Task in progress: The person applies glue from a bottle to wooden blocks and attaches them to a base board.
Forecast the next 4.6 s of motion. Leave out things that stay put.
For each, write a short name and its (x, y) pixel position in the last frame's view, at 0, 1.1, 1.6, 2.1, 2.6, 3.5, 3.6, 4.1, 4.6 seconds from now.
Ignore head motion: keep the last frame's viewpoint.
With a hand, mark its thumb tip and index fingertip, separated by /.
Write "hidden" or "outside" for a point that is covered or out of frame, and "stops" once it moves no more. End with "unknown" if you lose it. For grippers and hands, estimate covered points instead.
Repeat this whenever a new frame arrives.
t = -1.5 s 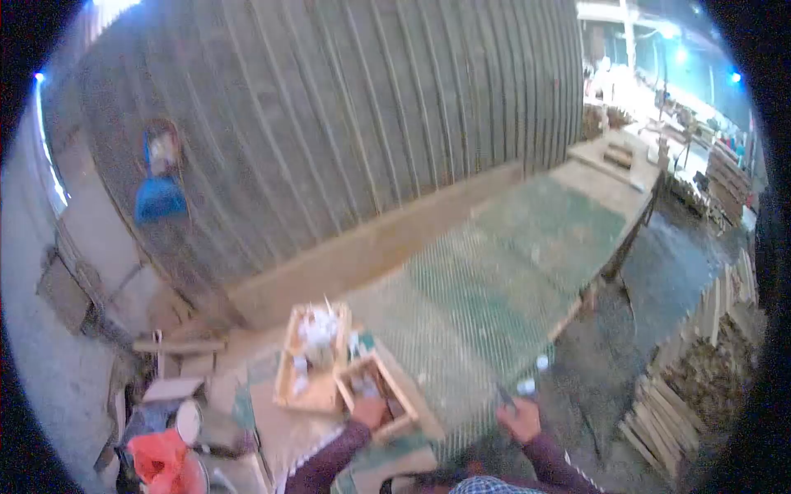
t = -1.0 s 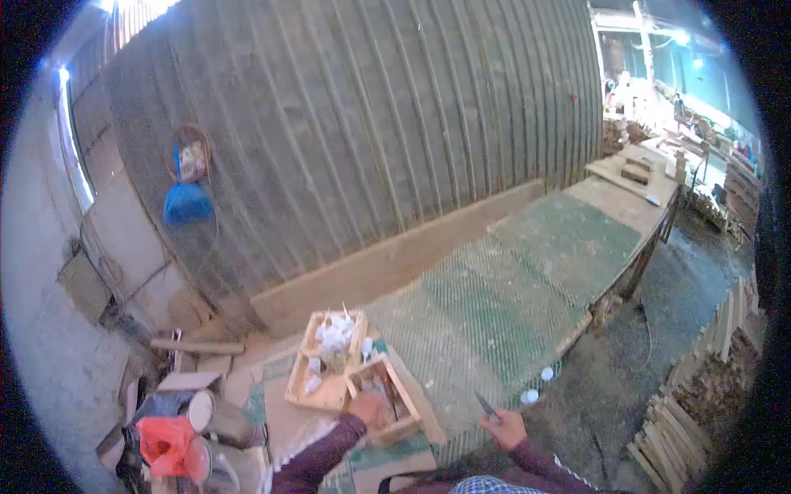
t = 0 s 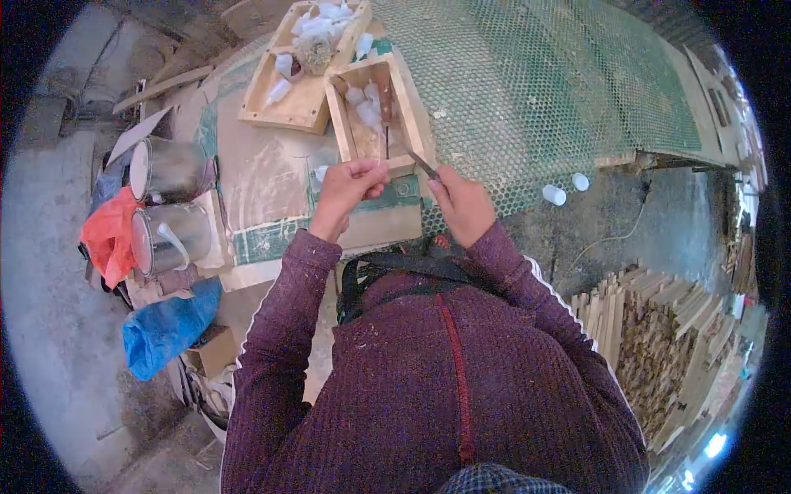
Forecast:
white glue bottle with long nozzle: (321, 174) (321, 174) (321, 174) (321, 174) (321, 174) (321, 174) (321, 174) (371, 231) (597, 302)
small knife: (423, 165) (401, 172) (405, 172) (406, 171) (380, 131) (368, 139) stops
left hand: (385, 170)/(387, 171) (391, 176)/(392, 180) (391, 171)/(395, 178) (386, 173)/(392, 176) (307, 181)/(307, 174) (335, 191)/(307, 161) (343, 186)/(322, 156) (394, 235)/(372, 210) (597, 317)/(606, 291)
right hand: (434, 183)/(442, 182) (411, 187)/(413, 181) (416, 194)/(415, 183) (420, 200)/(424, 187) (366, 125)/(368, 95) (412, 204)/(405, 203) (453, 228)/(442, 225) (584, 305)/(584, 294) (632, 320)/(632, 313)

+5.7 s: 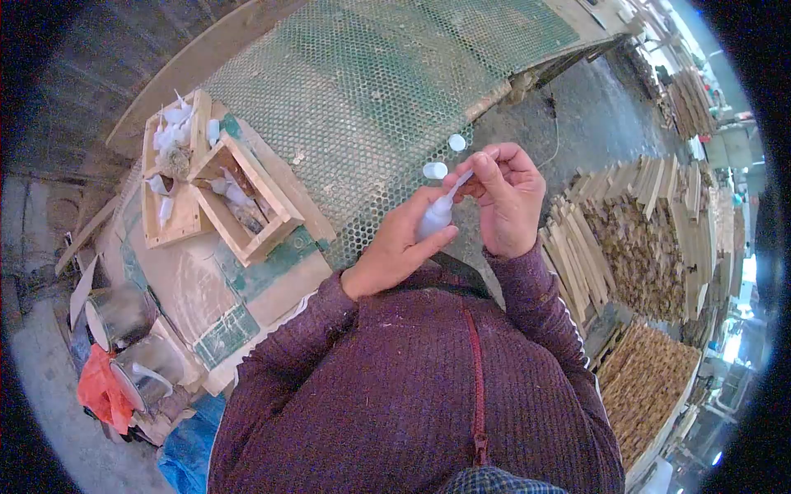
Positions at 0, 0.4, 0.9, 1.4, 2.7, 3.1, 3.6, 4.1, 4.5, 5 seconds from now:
white glue bottle with long nozzle: (438, 215) (427, 219) (407, 226) (334, 220) (226, 220) (236, 193) (173, 272) (395, 174) (627, 203) (657, 168)
left hand: (452, 233)/(451, 194) (444, 235)/(439, 201) (425, 235)/(416, 213) (343, 221)/(330, 211) (243, 203)/(237, 190) (261, 176)/(258, 173) (174, 247)/(172, 248) (428, 173)/(410, 146) (633, 213)/(637, 173) (651, 168)/(653, 155)
right hand: (481, 156)/(481, 157) (463, 160)/(466, 162) (421, 190)/(426, 195) (314, 185)/(314, 171) (268, 235)/(264, 212) (314, 240)/(310, 217) (241, 227)/(244, 208) (481, 207)/(477, 192) (645, 216)/(648, 201) (657, 166)/(656, 162)

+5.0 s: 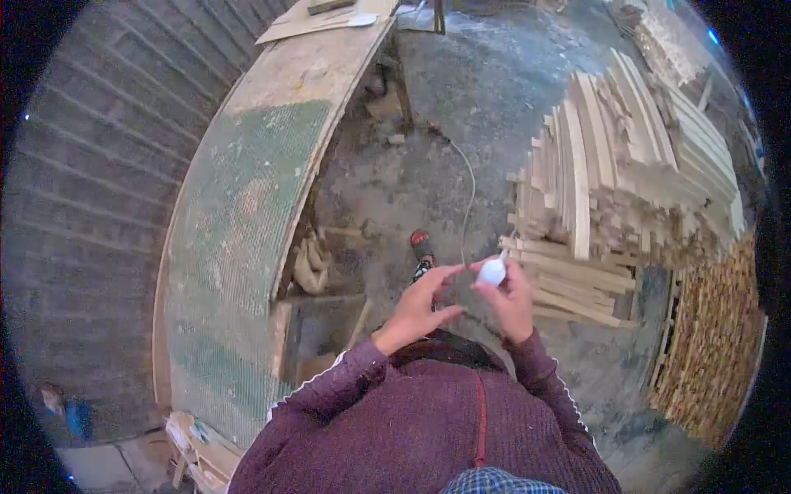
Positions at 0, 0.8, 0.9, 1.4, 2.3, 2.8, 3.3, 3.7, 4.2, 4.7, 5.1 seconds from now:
white glue bottle with long nozzle: (492, 272) (510, 11) outside outside outside outside outside outside outside outside outside
left hand: (461, 310)/(461, 268) (422, 22)/(425, 25) outside outside outside outside outside outside outside outside outside
right hand: (479, 285)/(486, 262) (503, 11)/(507, 11) outside outside outside outside outside outside outside outside outside

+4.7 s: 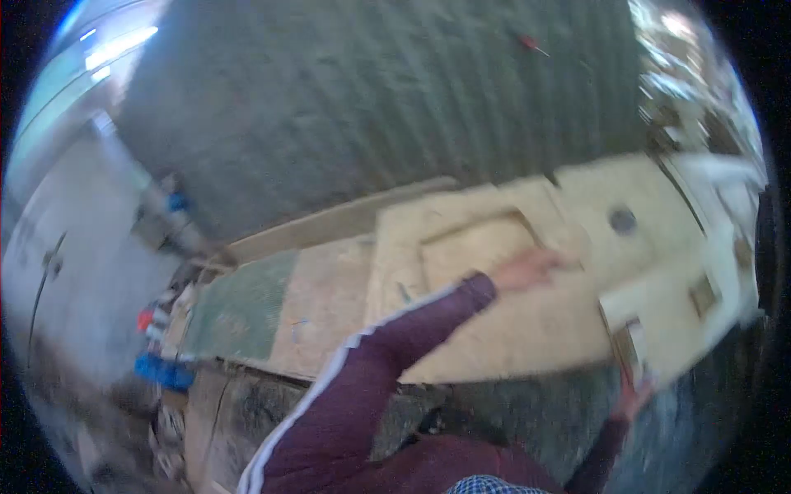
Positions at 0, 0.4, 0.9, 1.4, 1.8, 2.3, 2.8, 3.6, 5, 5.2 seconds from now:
white glue bottle with long nozzle: (644, 375) (643, 373) (644, 374) (640, 376) (651, 406) (664, 392) (651, 364) (646, 359) (666, 303) (663, 307)
wooden block with purple corner patch: (629, 350) (629, 350) (632, 344) (630, 344) (633, 334) (627, 338) (628, 336) (625, 335) (620, 338) (618, 340)
left hand: (553, 281)/(563, 261) (599, 316)/(612, 301) (616, 321)/(625, 316) (615, 321)/(622, 315) (617, 326)/(625, 319) (623, 319)/(623, 334) (637, 308)/(632, 318) (643, 324)/(638, 335) (639, 311)/(627, 314) (635, 312)/(626, 318)
right hand: (652, 381)/(651, 369) (651, 369)/(652, 361) (658, 375)/(655, 363) (656, 380)/(654, 362) (658, 406)/(656, 399) (663, 388)/(667, 384) (658, 358)/(651, 355) (651, 355)/(646, 352) (664, 310)/(674, 295) (662, 333)/(673, 318)

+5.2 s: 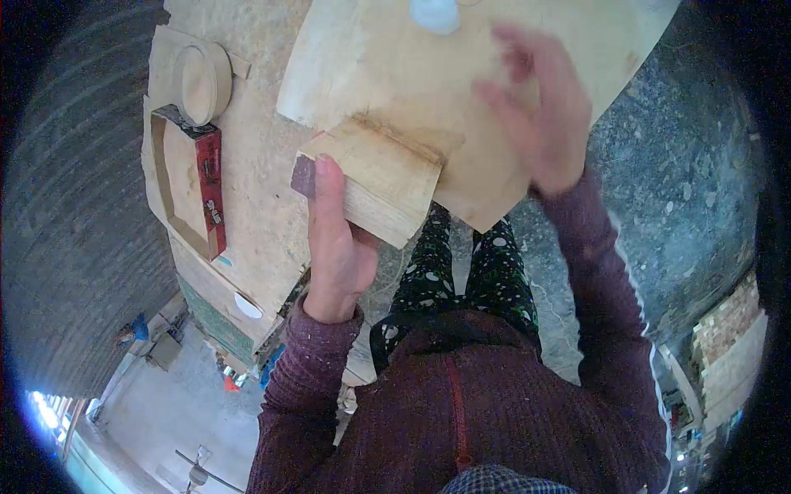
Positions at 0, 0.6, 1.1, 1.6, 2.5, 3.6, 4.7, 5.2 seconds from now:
wooden block with purple corner patch: (368, 180) (333, 203) (383, 186) (369, 185) (367, 183) (362, 182) (361, 181) (399, 170)
left hand: (320, 158)/(344, 135) (338, 236)/(300, 190) (350, 211)/(388, 194) (355, 208)/(375, 149) (315, 166)/(356, 144) (317, 167)/(341, 148) (330, 170)/(351, 144) (333, 161)/(311, 120)
right hand: (482, 91)/(496, 38) (403, 267)/(389, 238) (433, 244)/(445, 193) (436, 211)/(434, 174) (435, 208)/(446, 177) (425, 212)/(436, 175) (426, 205)/(423, 166) (410, 181)/(432, 163)

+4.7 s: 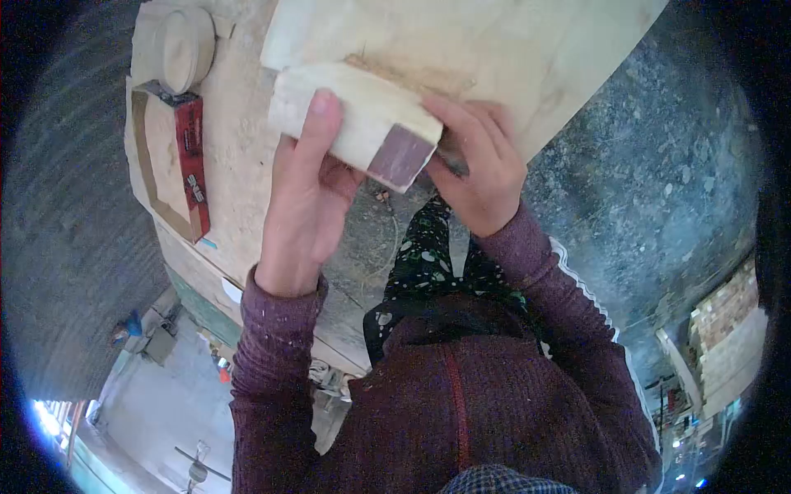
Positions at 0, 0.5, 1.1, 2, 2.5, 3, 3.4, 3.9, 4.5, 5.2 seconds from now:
wooden block with purple corner patch: (356, 123) (400, 113) (395, 111) (409, 76) (326, 153) (329, 142) (332, 141) (330, 144) (327, 135) hidden
left hand: (318, 94)/(345, 79) (322, 112)/(298, 60) (335, 109)/(325, 71) (353, 83)/(358, 24) (220, 262)/(255, 170) (284, 146)/(316, 116) (290, 144)/(322, 110) (293, 137)/(329, 118) (317, 134)/(335, 108) (355, 168)/(310, 139)
right hand: (434, 156)/(433, 102) (413, 132)/(440, 106) (422, 127)/(448, 96) (436, 140)/(459, 112) (468, 213)/(495, 173) (422, 196)/(433, 127) (421, 182)/(424, 118) (421, 179)/(423, 120) (365, 79)/(302, 33) (166, 147)/(165, 142)

